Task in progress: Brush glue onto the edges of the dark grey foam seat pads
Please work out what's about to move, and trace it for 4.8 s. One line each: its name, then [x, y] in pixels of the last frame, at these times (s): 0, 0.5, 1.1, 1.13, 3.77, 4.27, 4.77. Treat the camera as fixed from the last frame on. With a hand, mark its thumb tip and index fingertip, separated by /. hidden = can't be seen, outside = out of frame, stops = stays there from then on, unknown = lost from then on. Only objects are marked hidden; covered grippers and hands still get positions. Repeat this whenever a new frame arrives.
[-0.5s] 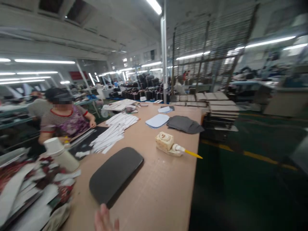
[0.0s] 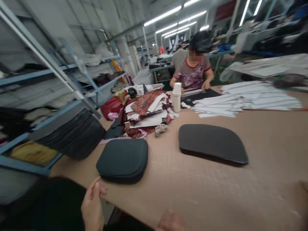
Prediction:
dark green fabric panel: [123, 156] [121, 157] [117, 156] [118, 157] [221, 195] stops
left hand: [104, 180]/[101, 175] [137, 162]/[136, 162] [135, 157]/[135, 160] [138, 156]/[138, 159] unknown

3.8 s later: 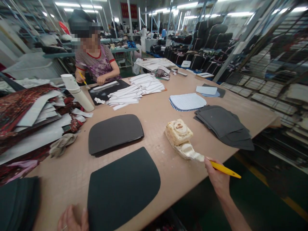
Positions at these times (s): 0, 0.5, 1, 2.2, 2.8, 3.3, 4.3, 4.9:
yellow-handled glue brush: [216, 166] [205, 176] hidden [89, 135] [97, 114] [115, 109] [142, 117] [139, 139]
right hand: [204, 158]/[204, 159] [203, 177]/[200, 169] unknown

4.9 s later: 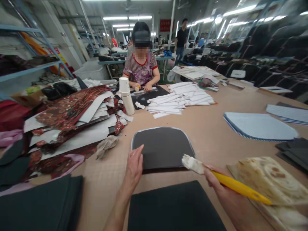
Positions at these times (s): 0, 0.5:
yellow-handled glue brush: [222, 178] [152, 169]
left hand: [142, 157]/[145, 148] [130, 162]/[136, 150]
right hand: [205, 173]/[203, 168] [143, 169]/[145, 169]

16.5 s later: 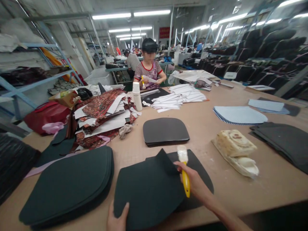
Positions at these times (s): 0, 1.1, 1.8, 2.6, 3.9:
yellow-handled glue brush: [185, 171] hidden [147, 121] [153, 110] [186, 112]
dark green fabric panel: [148, 191] [179, 169] stops
left hand: [124, 201]/[116, 196] [164, 152]/[165, 144] [163, 141]/[164, 137] [163, 141]/[165, 137] [157, 141]/[163, 136]

